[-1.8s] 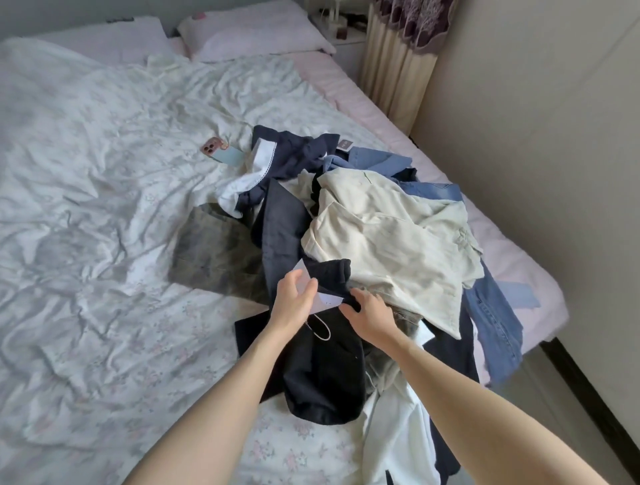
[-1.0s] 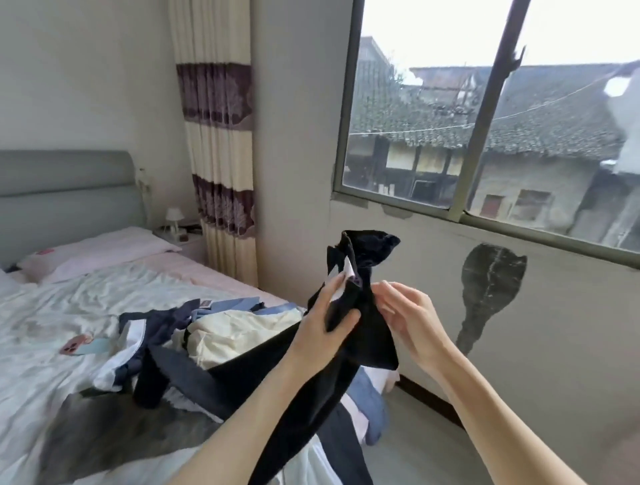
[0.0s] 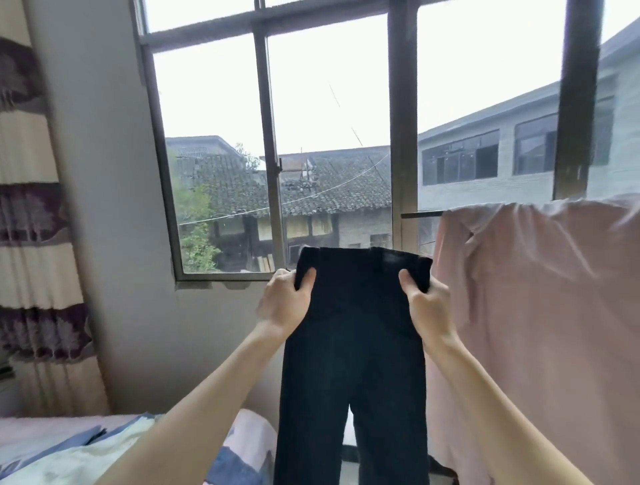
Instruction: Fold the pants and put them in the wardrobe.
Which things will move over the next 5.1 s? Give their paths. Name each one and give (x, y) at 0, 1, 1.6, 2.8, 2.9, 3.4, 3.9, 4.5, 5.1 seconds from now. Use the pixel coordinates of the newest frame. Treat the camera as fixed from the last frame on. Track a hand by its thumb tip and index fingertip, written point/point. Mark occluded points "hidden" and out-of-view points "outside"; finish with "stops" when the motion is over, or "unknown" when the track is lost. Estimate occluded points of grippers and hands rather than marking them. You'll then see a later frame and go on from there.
black pants: (355, 360) (279, 468) outside outside outside outside outside outside outside
left hand: (311, 265)/(310, 292) (236, 388)/(214, 345) (51, 395)/(43, 382) outside outside outside outside outside outside
right hand: (397, 270)/(403, 293) (297, 329)/(289, 334) (128, 316)/(123, 313) outside outside outside outside outside outside

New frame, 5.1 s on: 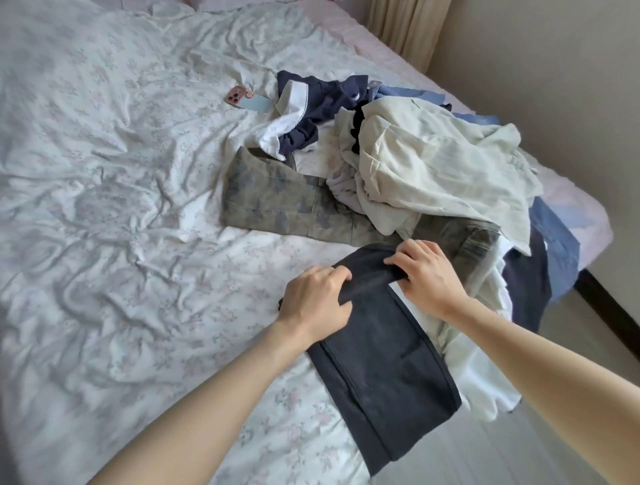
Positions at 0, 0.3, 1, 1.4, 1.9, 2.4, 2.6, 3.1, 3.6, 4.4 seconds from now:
black pants: (378, 345) (390, 365) (372, 358) (370, 352) (298, 288) (338, 336) (332, 333) (337, 345) (336, 344) (266, 268)
left hand: (348, 289)/(351, 270) (399, 393)/(388, 356) (339, 324)/(333, 312) (338, 317)/(327, 298) (259, 223)/(242, 196) (332, 347)/(333, 320) (349, 393)/(353, 363) (313, 321)/(311, 290) (316, 295)/(305, 278) (173, 233)/(159, 217)
right hand: (409, 283)/(393, 266) (437, 359)/(414, 334) (372, 303)/(356, 272) (364, 292)/(357, 272) (299, 194)/(291, 177) (398, 341)/(382, 313) (402, 388)/(390, 359) (382, 368)/(410, 365) (378, 364)/(413, 362) (332, 244)/(340, 220)

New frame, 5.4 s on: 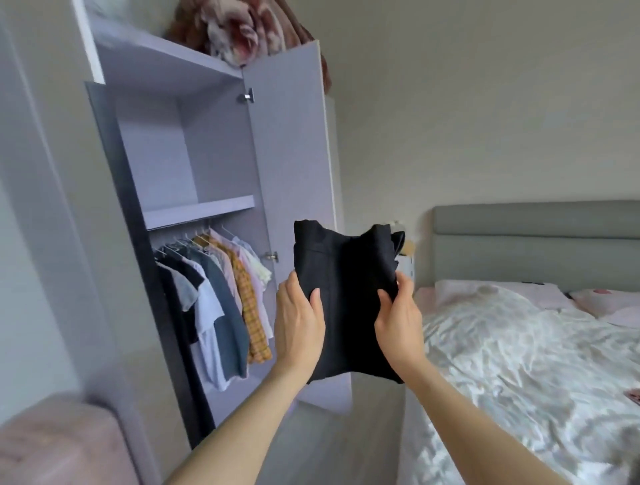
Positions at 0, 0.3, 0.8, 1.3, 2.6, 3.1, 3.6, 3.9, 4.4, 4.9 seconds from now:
black pants: (348, 302) (278, 273) (265, 232) (243, 181) (192, 197) (194, 194) (204, 192) (204, 192) hidden hidden
left hand: (314, 288)/(291, 270) (245, 262)/(220, 234) (243, 226)/(228, 208) (222, 177)/(211, 161) (172, 183)/(162, 171) (183, 183)/(177, 174) (166, 179)/(158, 165) (178, 218)/(165, 208) (234, 348)/(215, 354) outside
right hand: (382, 289)/(388, 270) (305, 258)/(310, 238) (285, 219)/(285, 199) (265, 174)/(267, 159) (194, 183)/(189, 179) (197, 182)/(194, 180) (191, 173)/(184, 171) (198, 206)/(192, 203) (223, 332)/(220, 337) outside

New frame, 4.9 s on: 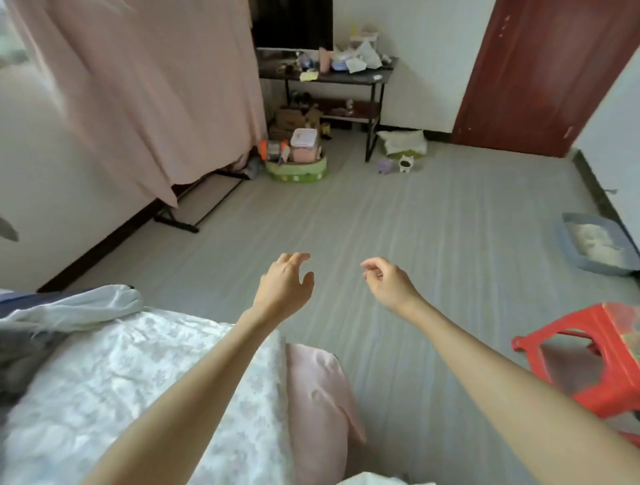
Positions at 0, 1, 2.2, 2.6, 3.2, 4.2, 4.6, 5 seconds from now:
cream cargo pants: hidden outside outside outside outside (26, 134) (119, 92) (169, 83)
left hand: (309, 270)/(306, 252) (177, 189)/(165, 187) outside outside outside (11, 134)/(16, 134) (82, 103)/(71, 56) (155, 89)/(155, 69)
right hand: (369, 273)/(361, 267) (225, 166)/(215, 173) outside outside outside (16, 96)/(2, 100) (104, 53)/(94, 53) (148, 29)/(144, 38)

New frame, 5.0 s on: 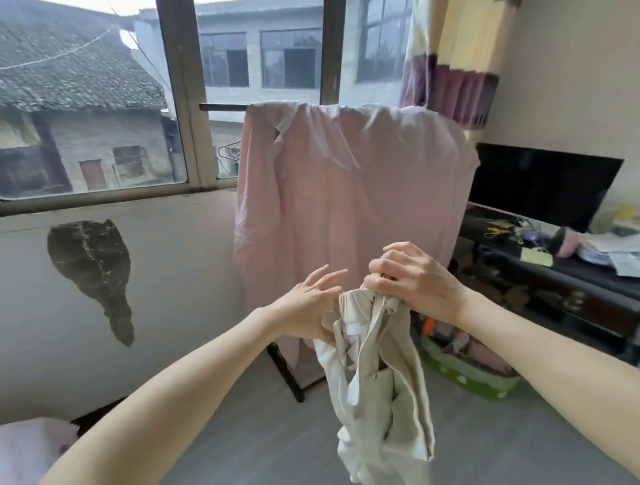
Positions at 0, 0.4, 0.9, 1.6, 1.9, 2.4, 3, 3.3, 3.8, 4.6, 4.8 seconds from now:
cream cargo pants: (378, 385) (379, 392) (288, 416) (208, 404) (214, 421) (221, 428) (183, 434) (183, 430) (201, 428) (180, 415) (173, 410)
left hand: (338, 341)/(352, 296) (362, 303)/(350, 291) (291, 300)/(281, 291) (179, 300)/(157, 297) (170, 309)/(151, 309) (193, 310)/(166, 327) (186, 336)/(186, 331) (190, 314)/(176, 311) (196, 309)/(174, 320) (160, 311)/(133, 278) (139, 291)/(112, 272)
right hand: (382, 264)/(366, 275) (445, 287)/(433, 281) (375, 329)/(355, 323) (273, 258)/(272, 263) (232, 290)/(265, 296) (232, 320)/(240, 302) (236, 296)/(222, 301) (188, 301)/(182, 291) (195, 334)/(197, 293) (214, 271)/(206, 261) (220, 258)/(209, 248)

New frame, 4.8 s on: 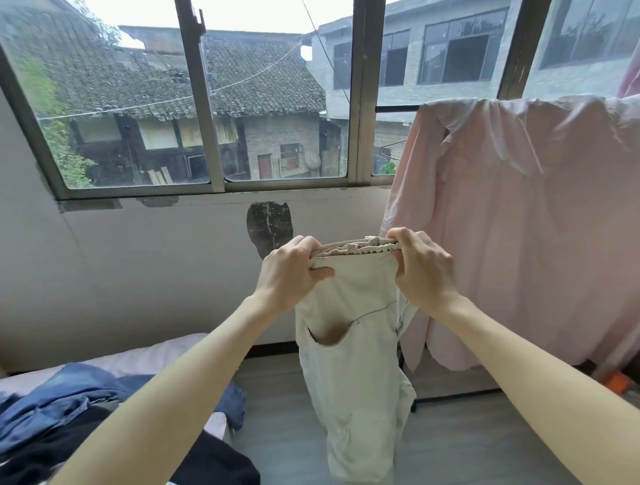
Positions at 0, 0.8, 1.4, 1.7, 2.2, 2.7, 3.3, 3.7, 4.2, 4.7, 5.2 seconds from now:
cream cargo pants: (355, 365) outside outside outside outside outside outside outside outside outside outside
left hand: (335, 263)/(318, 244) (213, 393)/(174, 396) outside outside outside outside outside outside outside outside outside
right hand: (400, 250)/(392, 238) (264, 310)/(233, 284) outside outside outside outside outside outside outside outside outside

